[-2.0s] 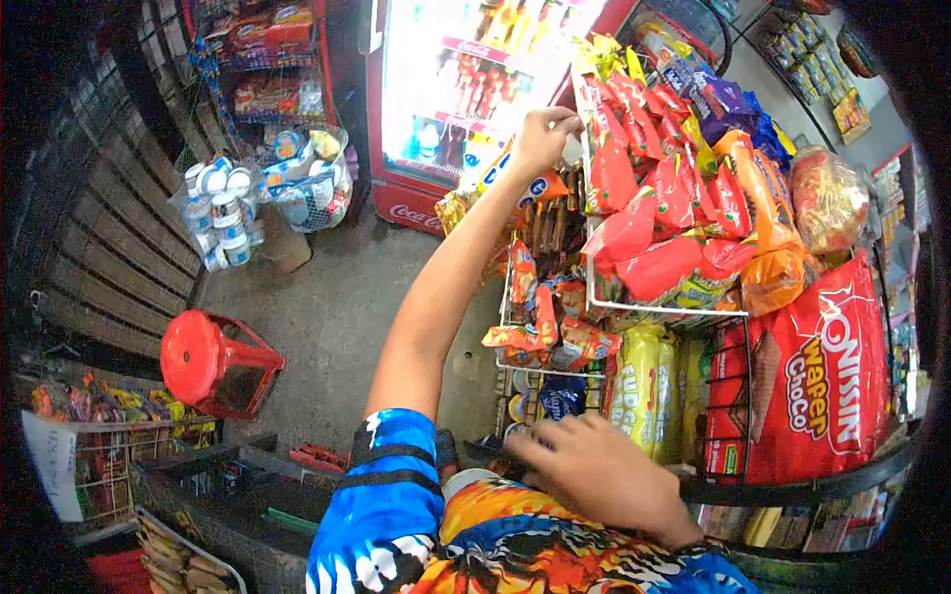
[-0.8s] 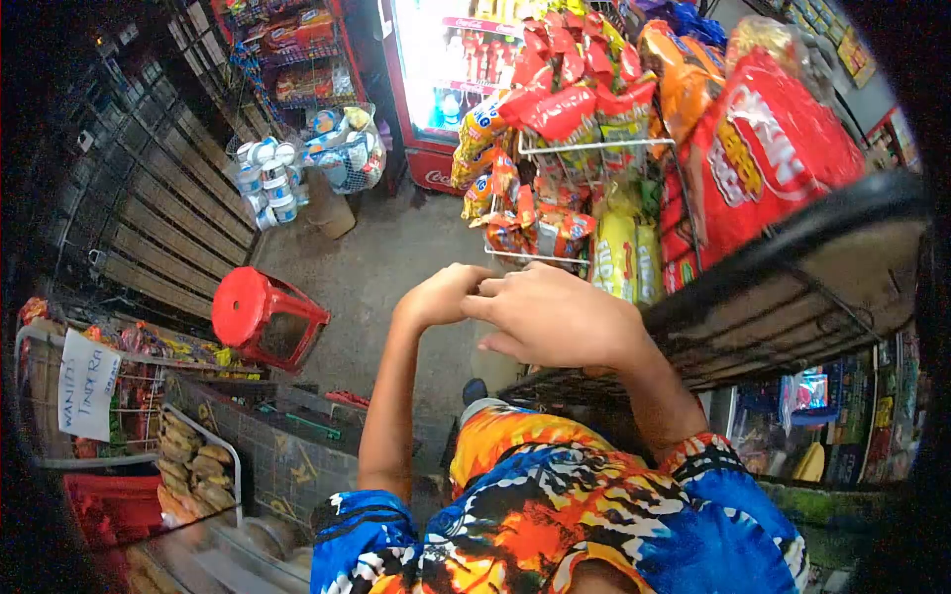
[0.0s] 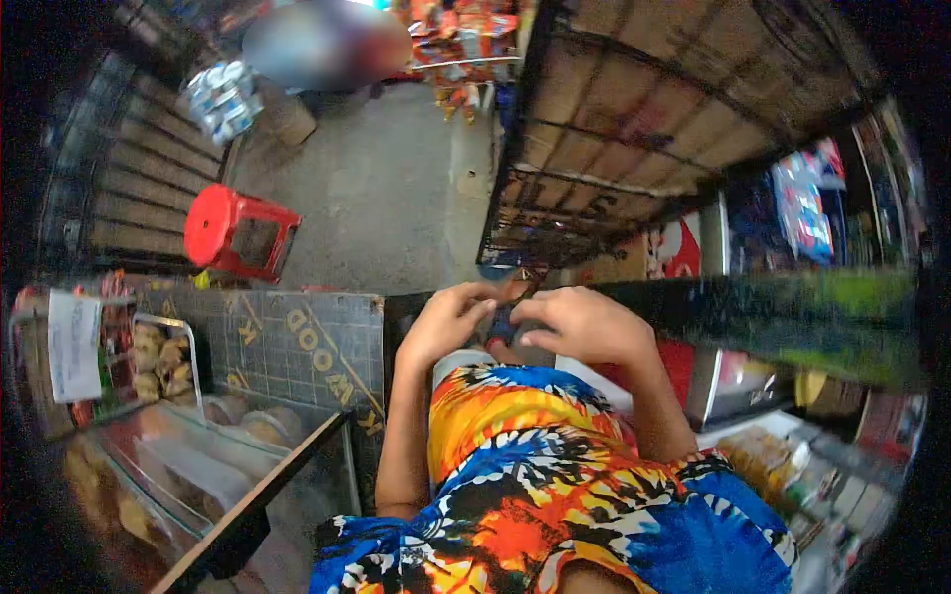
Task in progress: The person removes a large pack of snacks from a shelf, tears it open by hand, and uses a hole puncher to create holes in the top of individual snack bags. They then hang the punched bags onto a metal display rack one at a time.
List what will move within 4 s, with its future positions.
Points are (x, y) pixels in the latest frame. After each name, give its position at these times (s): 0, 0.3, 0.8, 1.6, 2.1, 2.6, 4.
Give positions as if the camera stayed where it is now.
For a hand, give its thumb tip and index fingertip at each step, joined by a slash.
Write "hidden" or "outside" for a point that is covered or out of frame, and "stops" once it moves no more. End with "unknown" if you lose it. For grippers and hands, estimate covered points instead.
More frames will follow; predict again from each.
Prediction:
left hand: (494, 305)/(495, 293) (470, 318)/(469, 302) (573, 428)/(578, 415) (712, 471)/(727, 458) (713, 435)/(739, 416) (723, 435)/(741, 416) (708, 493)/(713, 497)
right hand: (532, 343)/(523, 321) (573, 392)/(581, 374) (607, 470)/(615, 457) (663, 506)/(668, 499) (672, 492)/(675, 483) (723, 445)/(722, 441) (684, 539)/(691, 529)

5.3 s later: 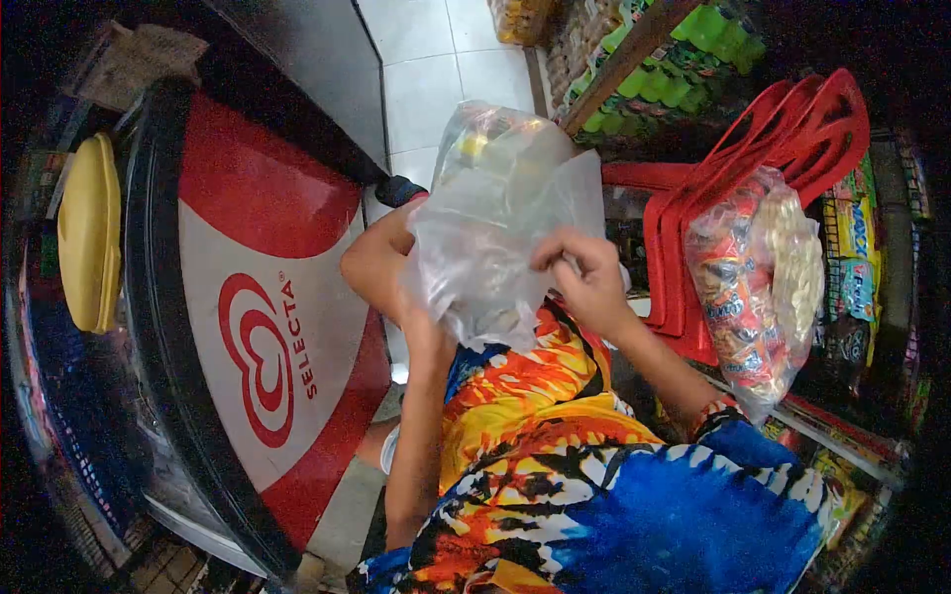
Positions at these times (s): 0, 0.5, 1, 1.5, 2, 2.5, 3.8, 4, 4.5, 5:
large translucent plastic bag: (498, 223) (466, 234) (478, 219) (498, 223) (465, 206) (335, 187) stops
clear multipack of orange snack bags: hidden hidden hidden hidden (512, 226) hidden (195, 483) stops
left hand: (445, 265)/(440, 245) (367, 277)/(388, 257) (351, 273)/(390, 255) (382, 299)/(393, 280) (368, 245)/(384, 224) outside/(150, 506) (374, 505)/(356, 509) (468, 459)/(469, 456) (464, 433)/(467, 430) (444, 402)/(448, 398)
right hand: (554, 257)/(543, 249) (505, 218)/(476, 166) (462, 192)/(469, 186) (464, 252)/(472, 250) (531, 240)/(535, 257) unknown

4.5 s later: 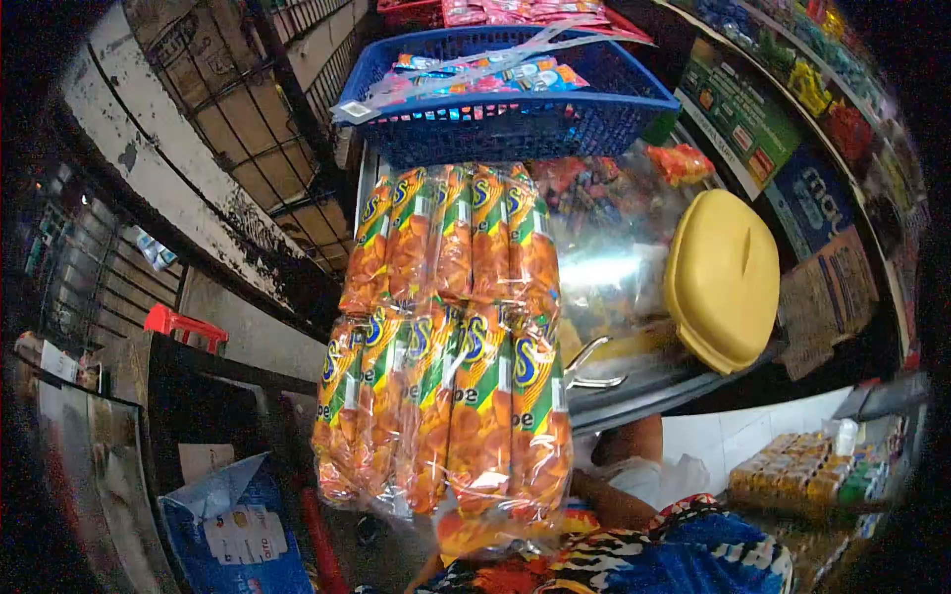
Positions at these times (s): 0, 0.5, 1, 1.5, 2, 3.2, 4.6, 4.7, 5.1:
clear multipack of orange snack bags: (449, 342) (449, 342) (449, 342) (476, 281) (496, 278) stops
left hand: (438, 526)/(439, 526) (467, 510)/(468, 511) (380, 509)/(318, 505) (529, 464)/(540, 458) (575, 435)/(555, 443) stops
right hand: (520, 500)/(522, 495) (531, 474)/(526, 467) (625, 518)/(612, 504) (579, 459)/(576, 460) (612, 431)/(618, 428) stops

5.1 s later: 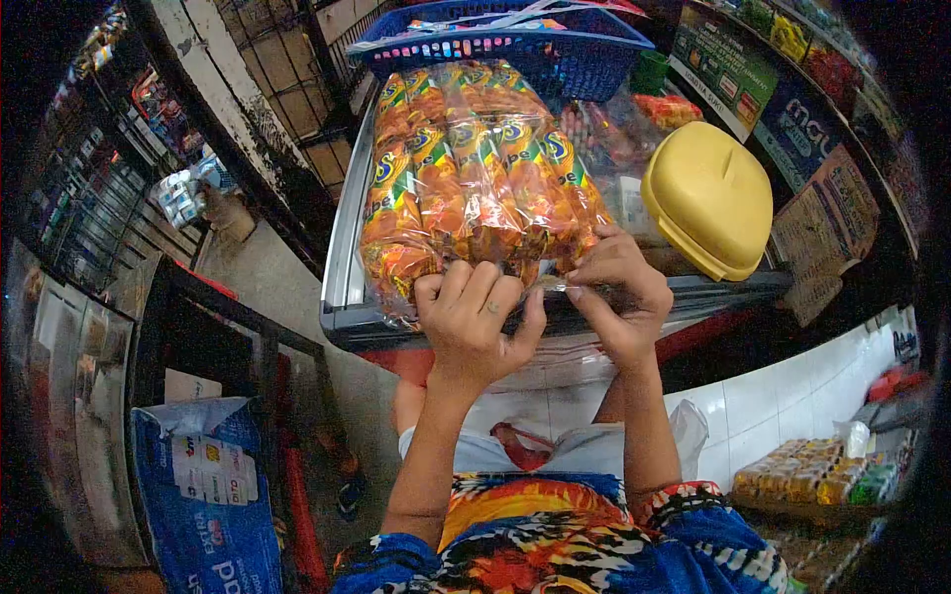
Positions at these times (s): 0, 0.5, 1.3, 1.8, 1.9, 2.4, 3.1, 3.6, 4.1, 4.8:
clear multipack of orange snack bags: (478, 181) (475, 177) (393, 189) (401, 186) (401, 191) (408, 206) (403, 200) (402, 207) (390, 195) (374, 190)
orange Tattoos corn snack bag: hidden hidden hidden hidden hidden hidden (463, 255) (463, 255) (599, 238) (480, 85)
torn strip of clear plastic: hidden hidden hidden hidden hidden (552, 220) (678, 49) hidden hidden hidden
left hand: (533, 292)/(514, 297) (533, 291)/(513, 298) (373, 300)/(361, 306) (443, 334)/(451, 312) (449, 338)/(451, 319) (452, 366)/(454, 361) (359, 364)/(356, 361) (371, 374)/(368, 364) (413, 354)/(397, 323) (484, 10)/(429, 3)
right hand: (572, 290)/(578, 279) (571, 289)/(575, 277) (472, 326)/(450, 304) (482, 337)/(479, 311) (481, 342)/(478, 319) (575, 233)/(564, 237) (786, 20)/(789, 20) (531, 235)/(518, 198) (690, 178)/(679, 171) (564, 20)/(545, 36)

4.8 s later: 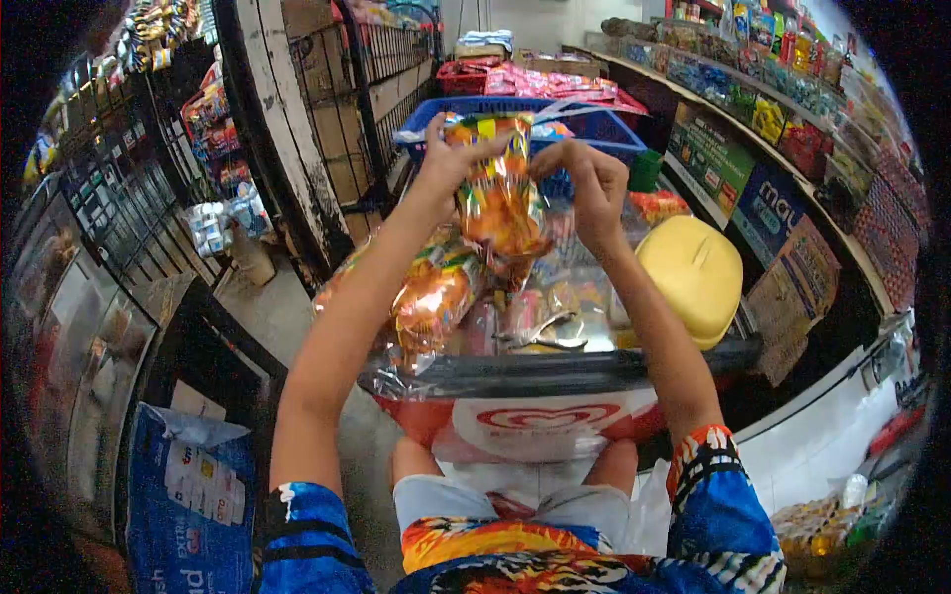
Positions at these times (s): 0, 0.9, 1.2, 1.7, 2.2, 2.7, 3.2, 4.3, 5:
orange Tattoos corn snack bag: (498, 193) (520, 247) (517, 247) (516, 246) (516, 248) (516, 249) (515, 248) (492, 190) (611, 354)
metal hole puncher: (544, 334) (544, 334) (544, 334) (544, 334) (544, 334) (544, 334) (544, 334) (559, 308) (682, 374)
left hand: (506, 136)/(466, 118) (494, 173)/(503, 174) (486, 171)/(500, 172) (483, 171)/(498, 173) (483, 171)/(498, 173) (483, 172)/(498, 172) (483, 171)/(499, 172) (439, 121)/(449, 128) (626, 366)/(655, 316)
right hand: (557, 153)/(545, 163) (522, 185)/(511, 183) (514, 201)/(506, 190) (513, 201)/(504, 190) (513, 202)/(506, 192) (513, 200)/(504, 190) (512, 203)/(504, 192) (566, 321)/(570, 305) (664, 368)/(660, 361)

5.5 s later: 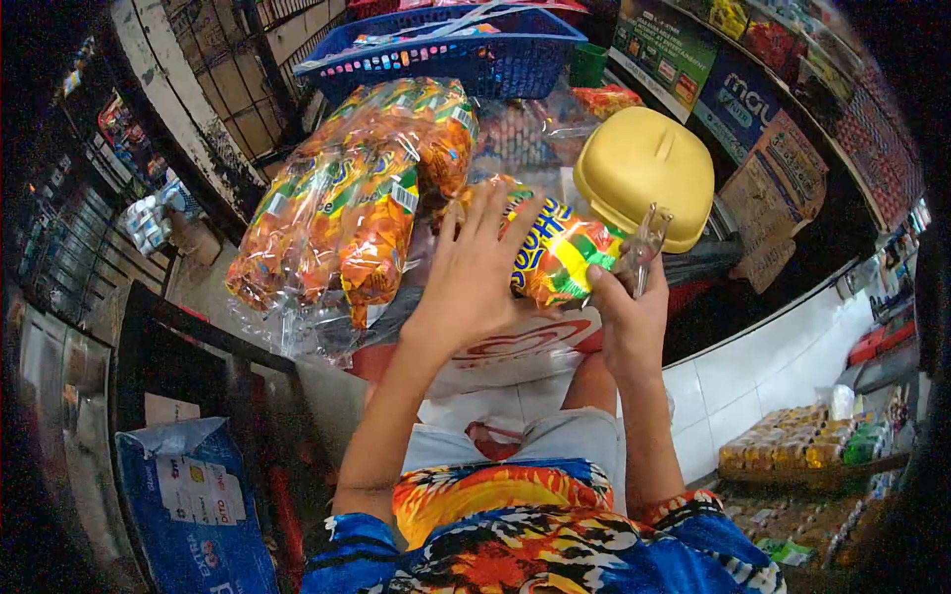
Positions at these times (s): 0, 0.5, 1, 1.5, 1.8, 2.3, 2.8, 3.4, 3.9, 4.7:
orange Tattoos corn snack bag: (542, 245) (519, 260) (517, 256) (503, 260) stops
metal hole puncher: (642, 249) (624, 306) (603, 357) (552, 378) (554, 379) (571, 368) (587, 362) (551, 361) (543, 363) (582, 352)
left hand: (544, 297)/(543, 192) (502, 359)/(473, 290) (527, 341)/(537, 312) (518, 346)/(522, 313) stops
right hand: (594, 265)/(617, 240) (567, 323)/(593, 300) (601, 358)/(586, 352) (541, 392)/(551, 389) (547, 393)/(557, 391) (563, 382)/(556, 390) (610, 359)/(591, 334) (541, 374)/(546, 357) (533, 385)/(536, 387) (602, 361)/(576, 343)

